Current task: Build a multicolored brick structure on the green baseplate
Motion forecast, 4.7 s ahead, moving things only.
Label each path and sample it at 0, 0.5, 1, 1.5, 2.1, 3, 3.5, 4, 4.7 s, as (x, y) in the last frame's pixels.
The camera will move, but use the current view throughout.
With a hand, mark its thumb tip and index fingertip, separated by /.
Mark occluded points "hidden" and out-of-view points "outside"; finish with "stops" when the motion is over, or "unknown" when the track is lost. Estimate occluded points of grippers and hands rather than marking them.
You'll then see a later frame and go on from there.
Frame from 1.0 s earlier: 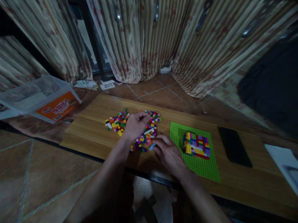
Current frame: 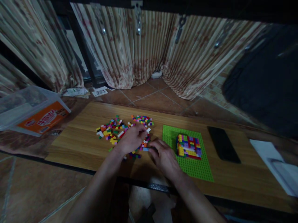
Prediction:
white brick: (148, 130) (150, 131) (149, 132) (150, 132) (154, 134) (221, 144) (194, 148) stops
left hand: (146, 133)/(148, 136) (149, 132)/(150, 135) (148, 132)/(150, 136) (148, 132)/(150, 136) (151, 134)/(155, 136) (179, 144)/(181, 144) (178, 142)/(180, 141) (182, 145)/(180, 137) (185, 143)/(180, 137)
right hand: (151, 149)/(148, 149) (155, 156)/(148, 160) (151, 160)/(143, 164) (150, 159)/(142, 164) (155, 157)/(148, 161) (227, 149)/(219, 144) (200, 150)/(194, 150) (195, 148)/(192, 148) (199, 144)/(199, 143)

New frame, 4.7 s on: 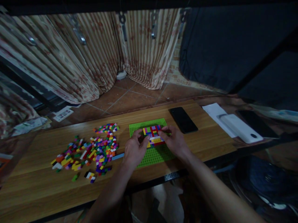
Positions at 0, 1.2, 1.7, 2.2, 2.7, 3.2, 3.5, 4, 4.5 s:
long light blue brick: (118, 157) (118, 157) (118, 157) (118, 159) (120, 153) (135, 141) (137, 140) (142, 140) (154, 134)
left hand: (148, 137)/(144, 132) (148, 136)/(142, 130) (111, 127)/(112, 125) (108, 131)/(110, 128) (112, 134)/(114, 131) (132, 141)/(135, 138) (135, 141)/(138, 140) (139, 142)/(141, 142) (141, 143)/(144, 142)
right hand: (160, 132)/(161, 131) (158, 132)/(160, 133) (132, 152)/(129, 151) (121, 159)/(120, 159) (124, 154)/(122, 156) (138, 142)/(135, 142) (140, 141)/(138, 139) (147, 140)/(145, 138) (159, 135)/(157, 133)

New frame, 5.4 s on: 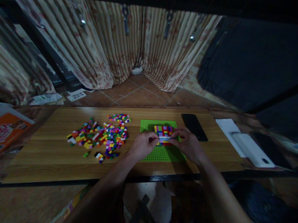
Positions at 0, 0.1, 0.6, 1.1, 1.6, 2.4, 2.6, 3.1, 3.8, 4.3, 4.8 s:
small dark purple brick: hidden hidden hidden hidden hidden hidden hidden (114, 152) (140, 135) (139, 131) (143, 130)
left hand: (158, 140)/(160, 142) (158, 140)/(160, 142) (160, 136)/(157, 141) (161, 137)/(157, 141) (156, 132)/(154, 140) (121, 115)/(123, 123) (112, 114)/(116, 122) (106, 120)/(109, 125) (140, 137)/(143, 137) (140, 133)/(142, 134) (145, 133)/(147, 134)
right hand: (170, 139)/(172, 138) (173, 136)/(174, 137) (168, 135)/(172, 137) (167, 136)/(171, 137) (180, 127)/(179, 132) (131, 151)/(131, 156) (124, 154)/(121, 158) (116, 154)/(114, 156) (143, 136)/(139, 133) (159, 130)/(155, 127) (165, 134)/(162, 132)

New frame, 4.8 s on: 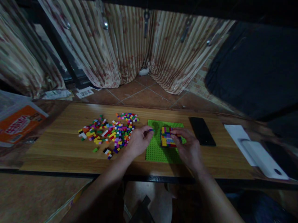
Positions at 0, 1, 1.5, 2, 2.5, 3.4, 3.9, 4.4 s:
small dark purple brick: (151, 130) (160, 134) (163, 135) (161, 134) (158, 132) (158, 133) (159, 132) (161, 132)
left hand: (153, 133)/(154, 134) (162, 136)/(163, 137) (162, 136)/(164, 138) (162, 136)/(163, 137) (158, 134)/(160, 135) (159, 135)/(161, 134) stops
right hand: (173, 135)/(171, 133) (169, 135)/(169, 132) (169, 135)/(168, 132) (169, 136)/(168, 132) (167, 134)/(169, 131) (166, 134)/(167, 131) (171, 132)/(168, 129) (164, 135)/(159, 133)

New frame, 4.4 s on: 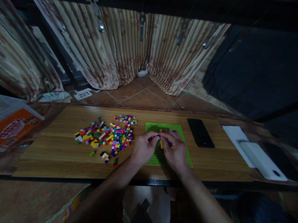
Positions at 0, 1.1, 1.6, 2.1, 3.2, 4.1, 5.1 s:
small dark purple brick: (159, 135) (161, 139) (162, 138) (162, 138) (163, 137) (161, 138) (163, 140)
left hand: (158, 138)/(161, 138) (161, 140)/(162, 142) (163, 139)/(162, 142) (163, 139)/(161, 140) (163, 135)/(161, 139) (159, 138)/(159, 146) (161, 141)/(162, 148)
right hand: (162, 137)/(157, 135) (175, 133)/(172, 131) (174, 134)/(170, 131) (174, 135)/(170, 132) (174, 137)/(171, 133) (165, 141)/(163, 139) (167, 138)/(167, 137)

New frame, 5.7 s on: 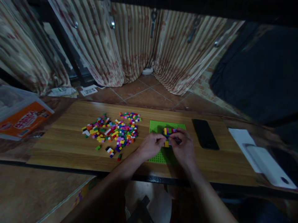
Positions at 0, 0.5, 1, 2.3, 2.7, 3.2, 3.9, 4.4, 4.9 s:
left hand: (164, 140)/(166, 147) (143, 132)/(145, 132) (136, 135)/(136, 137) (165, 139)/(166, 140) (166, 140)/(167, 142) (164, 140)/(168, 140) (163, 140)/(168, 139) (145, 132)/(149, 133) (134, 132)/(139, 132)
right hand: (171, 138)/(170, 138) (177, 135)/(176, 135) (177, 134)/(176, 134) (180, 133)/(177, 133) (178, 134)/(175, 133) (170, 137)/(170, 134) (170, 137)/(169, 133) (175, 134)/(174, 132) (175, 134)/(173, 133)

